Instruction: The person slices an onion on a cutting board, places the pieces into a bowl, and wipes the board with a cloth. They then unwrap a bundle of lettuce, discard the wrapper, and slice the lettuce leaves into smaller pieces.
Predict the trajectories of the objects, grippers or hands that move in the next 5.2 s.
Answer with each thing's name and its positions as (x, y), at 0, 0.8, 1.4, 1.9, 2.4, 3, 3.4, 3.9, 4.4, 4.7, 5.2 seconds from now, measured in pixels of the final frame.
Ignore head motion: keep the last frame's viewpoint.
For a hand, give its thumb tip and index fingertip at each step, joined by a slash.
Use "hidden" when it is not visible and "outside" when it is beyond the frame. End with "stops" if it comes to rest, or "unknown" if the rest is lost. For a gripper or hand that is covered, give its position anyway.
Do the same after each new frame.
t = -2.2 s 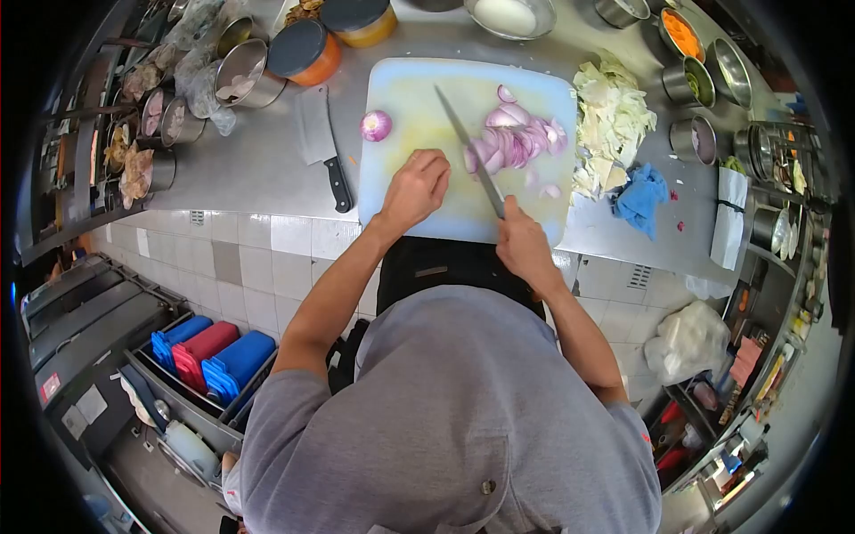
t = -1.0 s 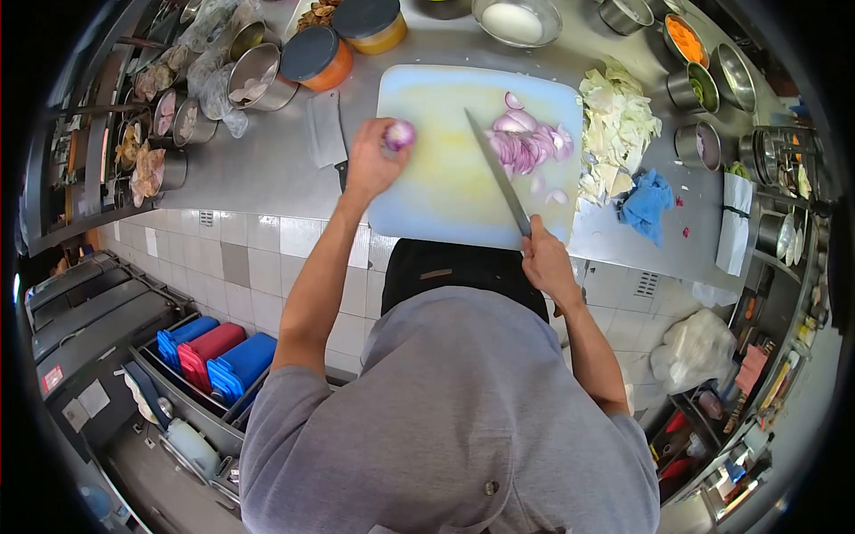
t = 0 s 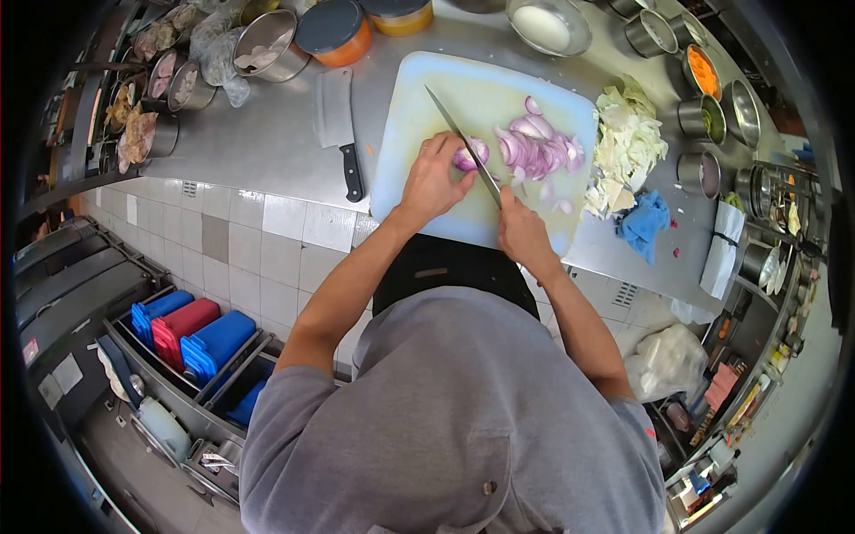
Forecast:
long knife with orange handle: (478, 164) (522, 200) (517, 197) (509, 181) (509, 187) (523, 188) (519, 200) (517, 201) (503, 176) (502, 176) (502, 185)
peeled red onion: (470, 155) (474, 158) (491, 168) stops
left hand: (469, 172)/(462, 145) (477, 175)/(482, 147) (485, 178)/(493, 159) (488, 174)/(497, 160) (488, 172)/(495, 163) (488, 167)/(486, 154) (487, 169)/(493, 157) stops
right hand: (503, 218)/(506, 197) (530, 249)/(539, 240) (530, 249)/(536, 239) (525, 240)/(529, 222) (530, 251)/(533, 232) (531, 240)/(540, 229) (529, 249)/(536, 239) (535, 268)/(540, 248) (524, 237)/(525, 215) (520, 240)/(523, 218) (516, 254)/(523, 229)

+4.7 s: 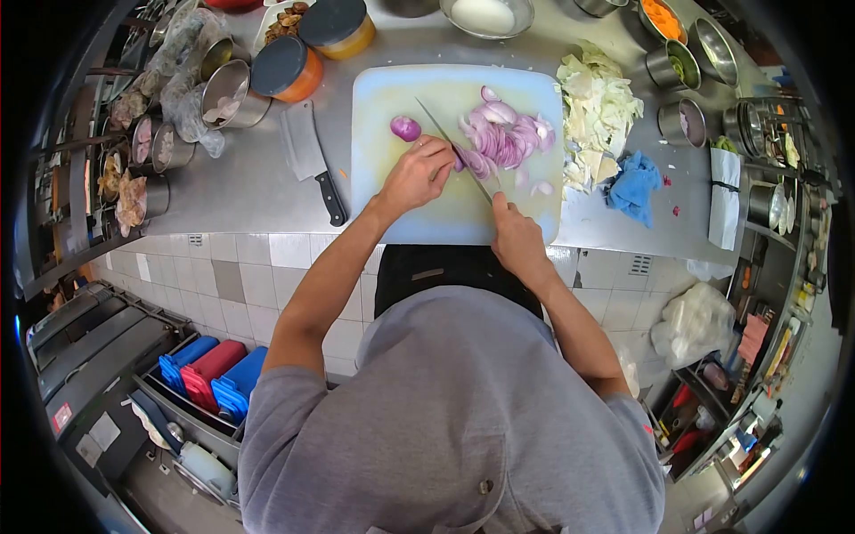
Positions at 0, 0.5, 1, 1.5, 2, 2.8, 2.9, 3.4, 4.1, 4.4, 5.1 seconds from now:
long knife with orange handle: (472, 171) (472, 181) (480, 177) (472, 185) (460, 173) (475, 172) (472, 180) (458, 189) (447, 177) stops
red onion half: (406, 128) (406, 128) (411, 133) (437, 163) (436, 163) (431, 158) (426, 156) (431, 167) (430, 165) stops
left hand: (449, 166)/(452, 160) (447, 166)/(452, 160) (421, 144)/(421, 125) (434, 170)/(438, 155) (434, 169)/(437, 157) (427, 169)/(420, 154) (430, 170)/(420, 160) (426, 168)/(429, 162) (420, 172)/(425, 165) stops
right hand: (503, 231)/(500, 209) (501, 246)/(502, 220) (500, 232)/(507, 219) (506, 237)/(507, 222) (493, 224)/(489, 201) (498, 222)/(502, 206) (496, 229)/(500, 213) (491, 247)/(492, 230) (475, 237)/(474, 216) (472, 231)/(471, 217) (466, 232)/(468, 216)

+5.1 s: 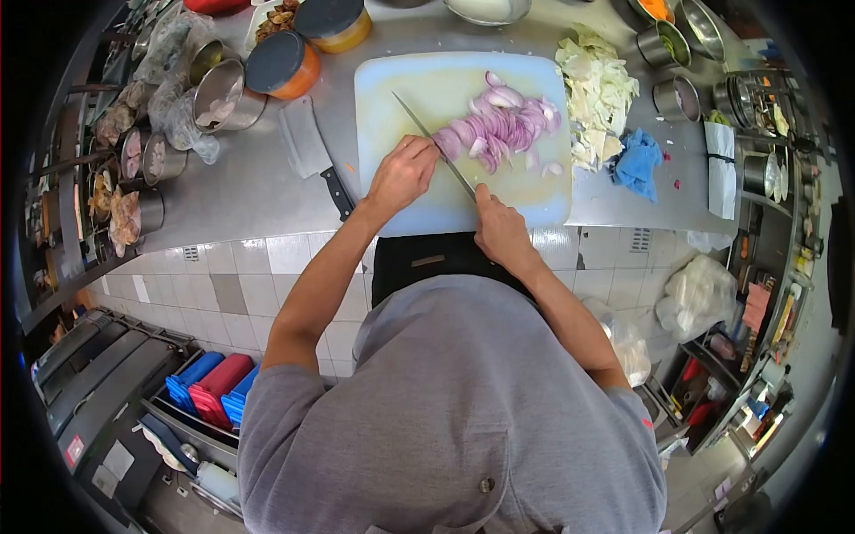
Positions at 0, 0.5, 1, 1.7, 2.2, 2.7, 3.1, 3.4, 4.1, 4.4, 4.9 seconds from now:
long knife with orange handle: (453, 167) (503, 185) (621, 201) (667, 135) stops
small steel bowl for onion: (676, 99) (676, 99) (676, 99) (676, 99) (690, 91) (471, 87) (398, 120) (390, 119) (387, 128) (388, 136) (391, 135)
left hand: (432, 158)/(436, 153) (488, 187)/(509, 177) (480, 133)/(489, 107) (624, 181)/(637, 175) (598, 176)/(599, 149) (312, 116)/(317, 115) (266, 151)/(275, 144) (300, 150)/(309, 145) (365, 147)/(357, 163) (371, 162)/(365, 177) (373, 157)/(367, 173)
right hand: (483, 217)/(484, 201) (534, 220)/(545, 205) (632, 240)/(643, 232) (675, 172)/(684, 164) (701, 105)/(697, 108) (501, 103)/(493, 102) (418, 139)/(412, 137) (413, 134)/(409, 133) (447, 135)/(485, 98) (444, 151)/(453, 115) (473, 122)/(473, 103)

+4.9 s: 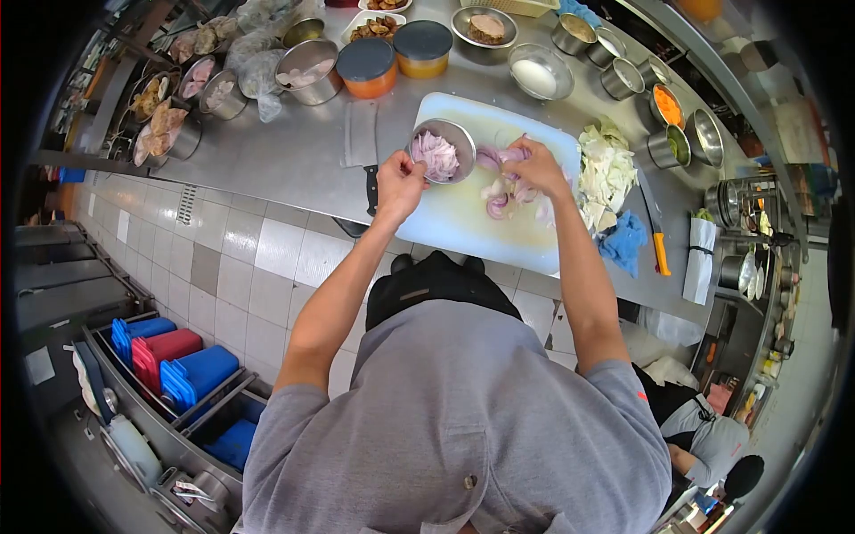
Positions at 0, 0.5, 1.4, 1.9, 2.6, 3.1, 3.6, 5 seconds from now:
pile of red onion slices: (513, 171) (462, 149) (447, 149) (453, 148) (445, 147) (445, 147) (445, 147) (434, 189)
small steel bowl for onion: (441, 152) (460, 149) (444, 150) (455, 149) (439, 148) (449, 144) (449, 144) (436, 188)
left hand: (423, 162)/(414, 173) (438, 157)/(434, 165) (427, 162)/(420, 170) (439, 160)/(430, 168) (422, 159)/(419, 166) (442, 206)/(431, 201) (508, 204)/(509, 173) (413, 199)/(404, 198)
right hand: (506, 165)/(509, 152) (471, 128)/(470, 113) (530, 171)/(535, 156) (459, 133)/(465, 113) (499, 147)/(501, 141) (541, 206)/(551, 164) (511, 200)/(513, 175) (526, 215)/(530, 191)

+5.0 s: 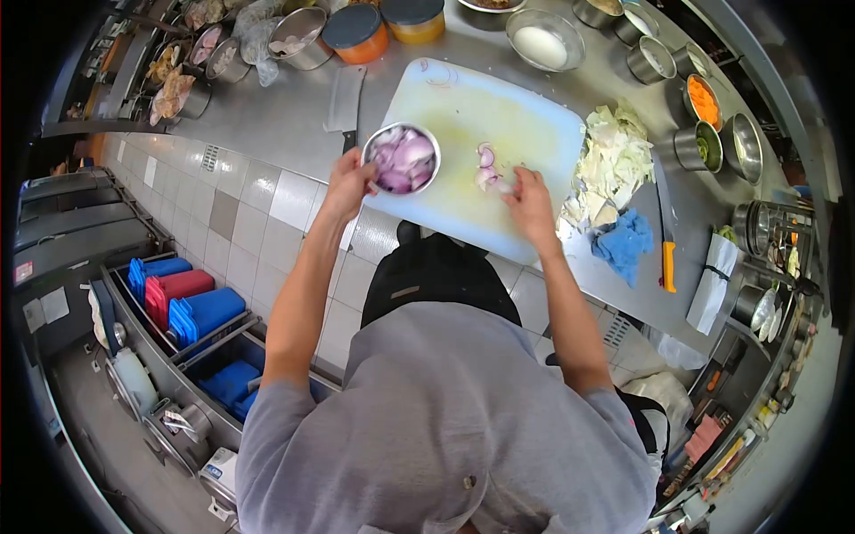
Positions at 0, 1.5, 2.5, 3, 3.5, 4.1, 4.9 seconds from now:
pile of red onion slices: (402, 159) (455, 280) (725, 362) (753, 364) (776, 355) (791, 322) (806, 305)
small steel bowl for onion: (401, 159) (454, 280) (724, 363) (751, 365) (774, 356) (789, 322) (804, 305)
left hand: (375, 169)/(364, 168) (434, 285)/(423, 285) (722, 352)/(722, 349) (752, 352)/(753, 349) (775, 344)/(776, 340) (790, 315)/(789, 313) (788, 295)/(784, 289)
right hand: (506, 196)/(514, 170) (494, 284)/(495, 270) (728, 380)/(727, 373) (746, 381)/(745, 375) (773, 367)/(772, 362) (793, 330)/(792, 323) (803, 312)/(803, 310)

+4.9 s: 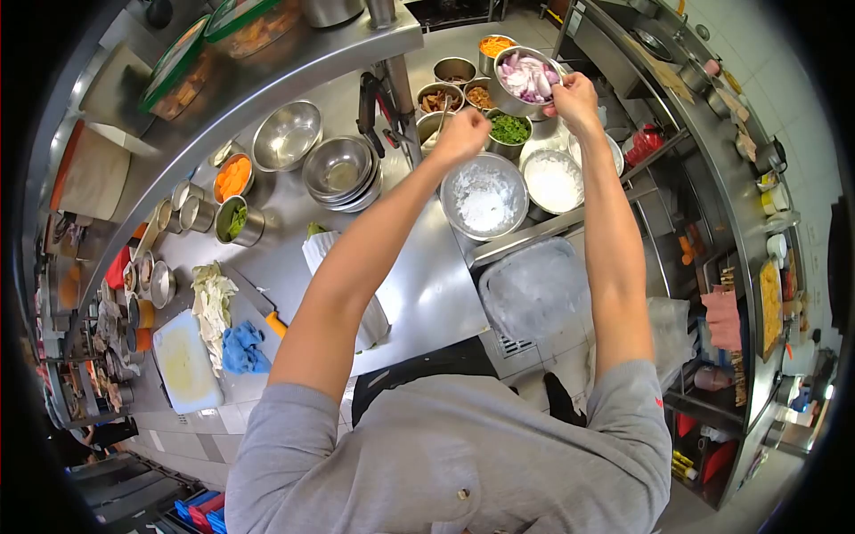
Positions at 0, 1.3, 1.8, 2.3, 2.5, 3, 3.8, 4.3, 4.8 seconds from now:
pile of red onion slices: (528, 76) (485, 131) (480, 130) (480, 130) (480, 130) hidden hidden hidden hidden
small steel bowl for onion: (526, 80) (485, 133) (480, 131) (480, 131) (480, 131) (480, 131) hidden hidden hidden
blue cloth: (244, 348) (244, 348) (244, 348) (244, 348) (244, 348) (241, 351) (149, 374) (167, 328) (151, 345)
left hand: (487, 123)/(481, 127) (439, 199)/(447, 183) (363, 329)/(357, 312) (340, 353)/(329, 336) (312, 382)/(303, 368) (254, 446)/(248, 440) (211, 457)/(208, 453) (189, 450)/(188, 446) (189, 454)/(188, 450)
right hand: (554, 85)/(555, 83) (510, 135)/(511, 129) (512, 133)/(514, 133) (412, 284)/(407, 274) (369, 358)/(365, 349) (240, 374)/(231, 364) (153, 382)/(144, 375) (165, 337)/(156, 328) (144, 358)/(136, 347)

